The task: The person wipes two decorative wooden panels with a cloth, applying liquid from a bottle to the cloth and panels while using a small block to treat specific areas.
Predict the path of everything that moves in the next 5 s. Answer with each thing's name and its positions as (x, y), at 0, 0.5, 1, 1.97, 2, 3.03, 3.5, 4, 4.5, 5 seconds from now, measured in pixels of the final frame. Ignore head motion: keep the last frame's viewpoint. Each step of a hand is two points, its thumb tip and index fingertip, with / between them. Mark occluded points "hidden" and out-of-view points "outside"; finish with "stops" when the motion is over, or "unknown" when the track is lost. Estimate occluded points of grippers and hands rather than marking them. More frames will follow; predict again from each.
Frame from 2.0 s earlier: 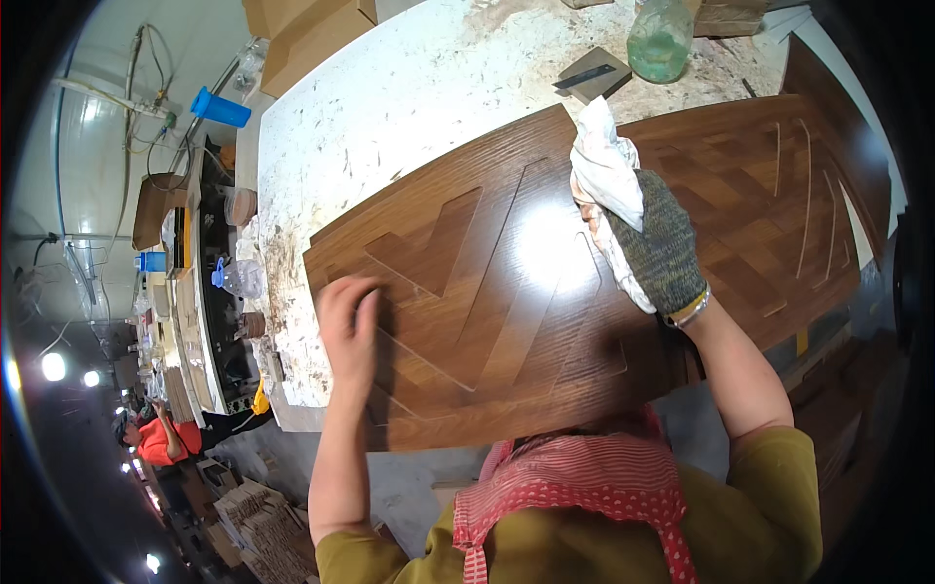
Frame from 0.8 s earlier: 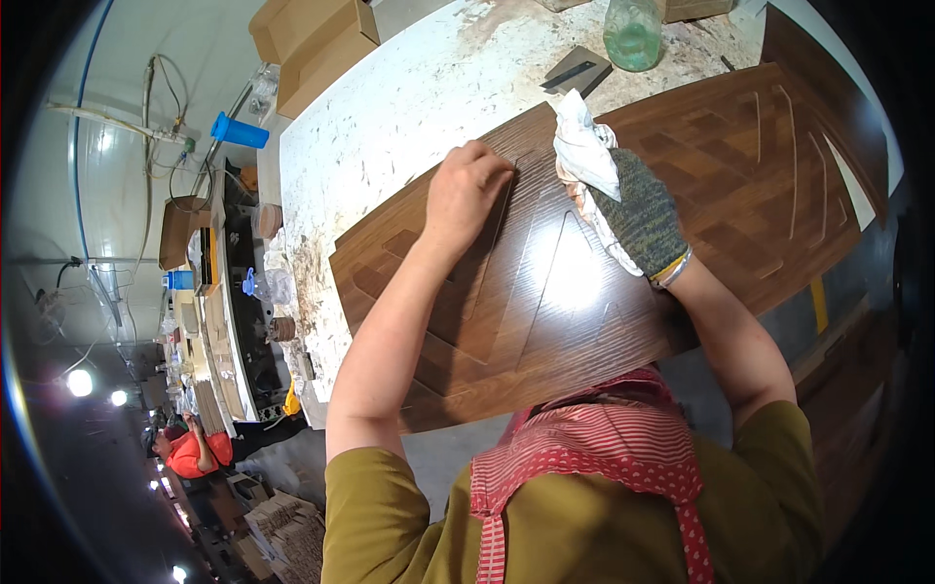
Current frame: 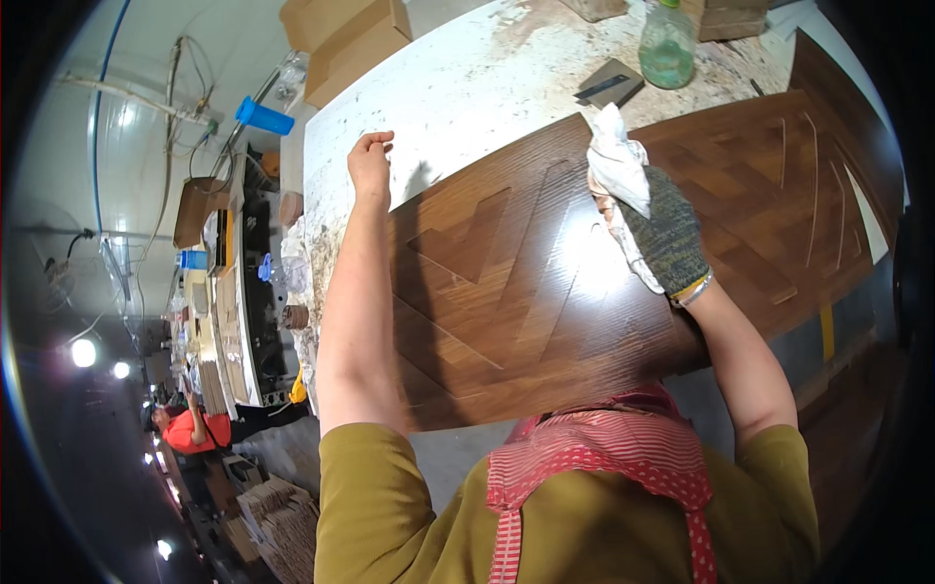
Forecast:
stained white cloth: (617, 175) (625, 176) (471, 229) (465, 240) (463, 251) (551, 135) (514, 147) (593, 165) (526, 151) (480, 207)
grooved brown wooden panel: (526, 277) (509, 283) (524, 283) (517, 293) (518, 294) (505, 301) (513, 289) (529, 292) (522, 285) (516, 284)
left hand: (381, 139)/(389, 133) (346, 179)/(352, 179) (397, 207)/(397, 209) (401, 206)/(402, 207) (401, 205)/(402, 206) (446, 196)/(441, 178) (454, 188)/(451, 171) (532, 155)/(518, 135) (448, 180)/(450, 173) (440, 177)/(445, 181)
right hand: (625, 204)/(633, 174) (635, 193)/(642, 169) (489, 252)/(488, 233) (462, 255)/(458, 227) (458, 258)/(450, 230) (530, 144)/(542, 140) (520, 178)/(494, 156) (600, 217)/(594, 181) (523, 181)/(519, 165) (449, 211)/(448, 208)

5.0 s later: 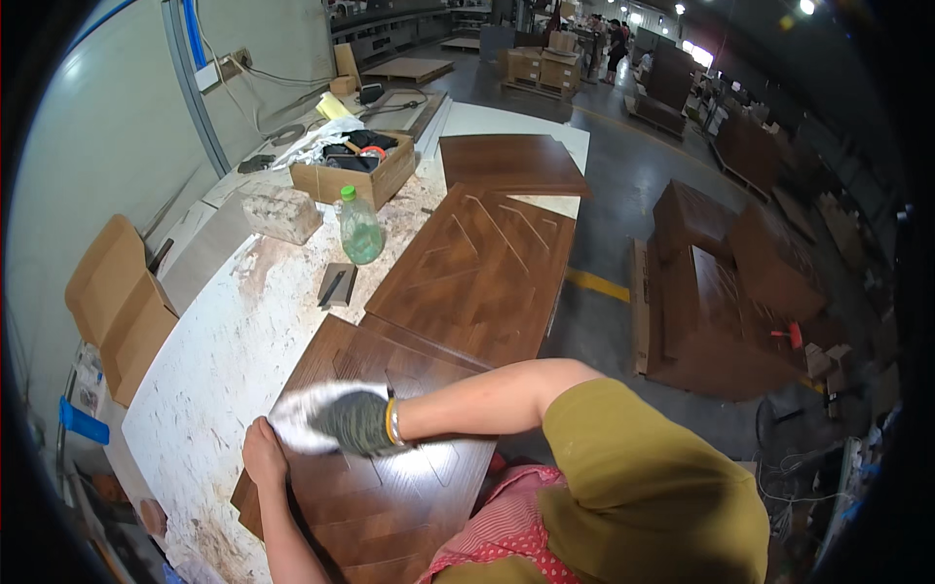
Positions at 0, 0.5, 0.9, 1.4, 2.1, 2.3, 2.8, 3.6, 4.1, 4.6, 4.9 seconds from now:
stained white cloth: (307, 415) (265, 419) (379, 436) (277, 510) (259, 491) (274, 526) (360, 497) (392, 411) (302, 517) (382, 339) (416, 458)
grooved brown wooden panel: (373, 467) (375, 468) (375, 470) (372, 472) (380, 466) (380, 470) (372, 472) (360, 476) (379, 461) (378, 468) (365, 487)
left hand: (261, 421)/(265, 426) (238, 482)/(240, 479) (235, 486)/(243, 489) (242, 487)/(249, 483) (254, 476)/(253, 463) (238, 483)/(252, 471) (230, 487)/(215, 483) (241, 508)/(218, 499) (257, 504)/(242, 501) (338, 453)/(303, 433) (336, 463)/(301, 448)
right hand: (289, 428)/(285, 431) (255, 428)/(266, 419) (387, 431)/(379, 419) (285, 521)/(277, 504) (257, 492)/(252, 482) (287, 535)/(278, 519) (359, 495)/(355, 479) (399, 412)/(389, 393) (350, 520)/(320, 507) (353, 331)/(347, 321) (446, 455)/(413, 449)

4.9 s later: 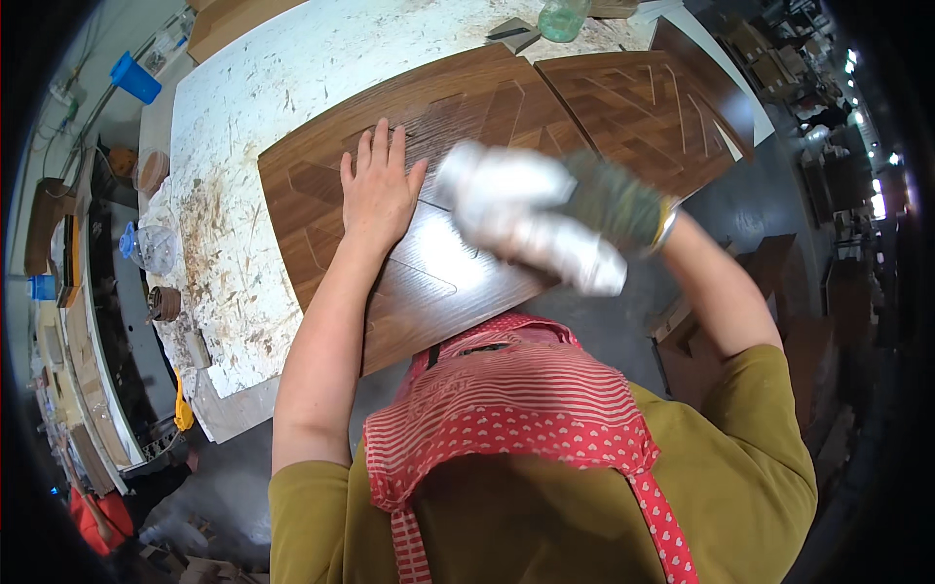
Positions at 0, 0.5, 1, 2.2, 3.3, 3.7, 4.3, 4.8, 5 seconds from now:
stained white cloth: (514, 207) (607, 222) (597, 187) (619, 321) (604, 469) (647, 365) (611, 118) (673, 171) (613, 165)
grooved brown wooden panel: (431, 204) (443, 201) hidden (474, 181) (474, 181) (474, 181) (474, 181) (474, 181) (468, 170)
left hand: (420, 163)/(396, 128) (437, 150)/(412, 114) unknown
right hand: (546, 226)/(519, 197) (642, 220)/(619, 203) (611, 219)/(599, 195) (620, 328)/(621, 316) (615, 464)/(614, 464) (660, 366)/(650, 354) (610, 129)/(617, 107) (688, 155)/(672, 153) (612, 196)/(617, 167)

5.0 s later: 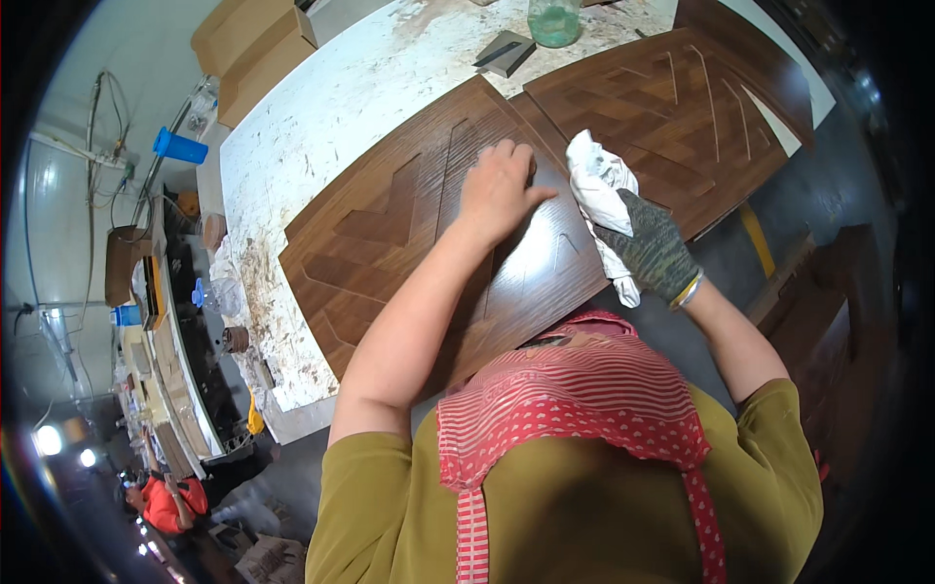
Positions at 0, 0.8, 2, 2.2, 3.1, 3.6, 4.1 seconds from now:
stained white cloth: (602, 197) (665, 200) (639, 229) stops
grooved brown wooden panel: (446, 234) (458, 211) (451, 254) (445, 245) stops
thin black scraper blade: (495, 54) (481, 59) (483, 96) (524, 150) (584, 201) (591, 226) (599, 293)
left hand: (548, 191)/(526, 169) (496, 65)/(470, 57) (473, 110)/(469, 110) (514, 160)/(505, 155) (562, 204)/(558, 198) (572, 224)/(564, 221) (586, 290)/(581, 282)
right hand: (602, 235)/(608, 197) (682, 195)/(673, 182) (631, 245)/(649, 219) stops

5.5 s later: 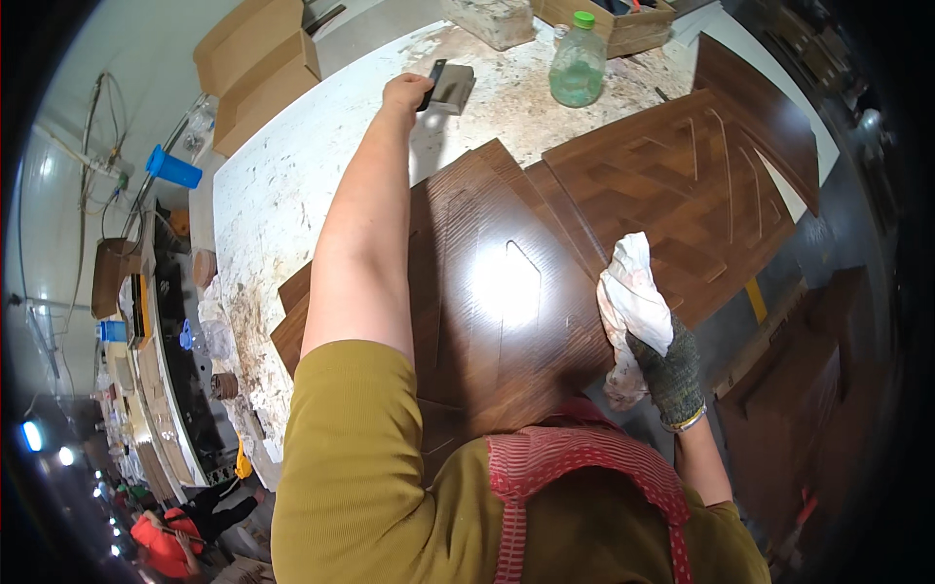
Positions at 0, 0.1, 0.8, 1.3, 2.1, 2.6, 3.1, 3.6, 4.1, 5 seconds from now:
stained white cloth: (631, 310) (632, 310) (635, 315) (650, 202) (546, 269) (592, 266) (688, 352) (667, 285) (696, 282) (648, 270)
grooved brown wooden panel: (453, 299) (447, 301) (451, 300) (449, 321) (452, 318) (454, 319) (455, 317) (470, 311) stops
thin black scraper blade: (432, 82) (386, 88) (424, 80) (437, 100) stops
green-capped plastic bottle: (577, 64) (577, 64) (577, 64) (577, 64) (577, 64) (577, 64) (577, 64) (577, 64) (562, 70) (601, 211)
left hand: (433, 80)/(429, 84) (387, 88)/(385, 89) (419, 81)/(417, 85) (451, 202)/(430, 161) (467, 190)/(455, 155) (470, 190)/(457, 154) (463, 187)/(453, 150) (552, 112)/(522, 81) (560, 79)/(531, 63) (549, 214)/(589, 180)
right hand: (629, 341)/(640, 308) (631, 336)/(642, 304) (632, 341)/(651, 306) (653, 218)/(655, 202) (579, 313)/(566, 285) (614, 300)/(621, 263) (719, 359)/(708, 328) (704, 288)/(677, 269) (715, 309)/(714, 275) (665, 278)/(640, 254)

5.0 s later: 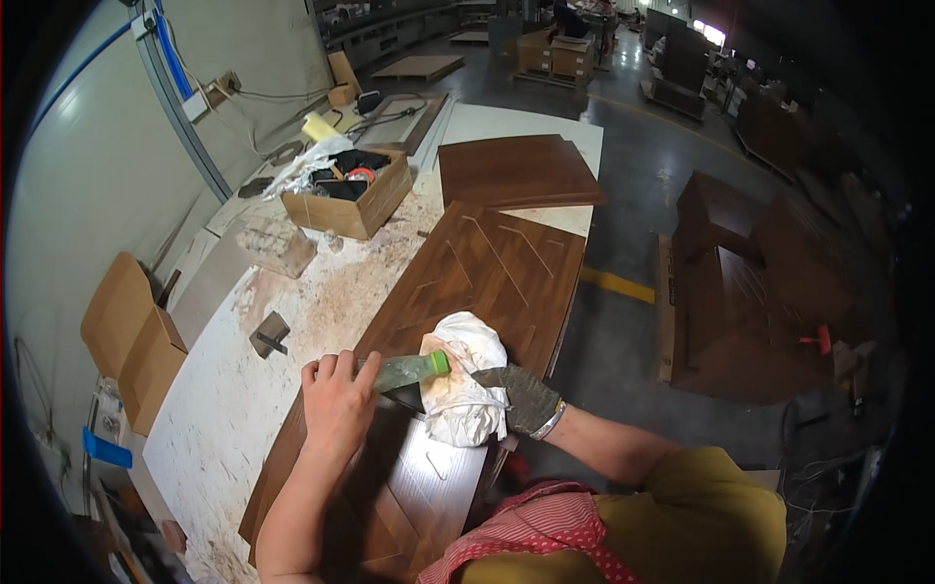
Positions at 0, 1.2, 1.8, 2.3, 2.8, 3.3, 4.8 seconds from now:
stained white cloth: (465, 380) (463, 324) (468, 348) (527, 400) (426, 399) (469, 389) (468, 397)
grooved brown wooden panel: (380, 496) (380, 496) (380, 496) (385, 497) (377, 491) (377, 488) (361, 489)
green-capped plastic bottle: (392, 372) (332, 280) (327, 305) stops
left hand: (369, 393)/(375, 357) (329, 283)/(319, 272) (352, 410)/(329, 384) (366, 424)/(344, 399) (367, 419)/(346, 393) (371, 417)/(350, 390) (398, 435)/(382, 409)
right hand: (477, 377)/(455, 373) (485, 323)/(467, 318) (486, 336)/(473, 325) (531, 402)/(516, 386) (480, 433)/(460, 421) (486, 409)/(475, 395) (450, 389)/(454, 396)

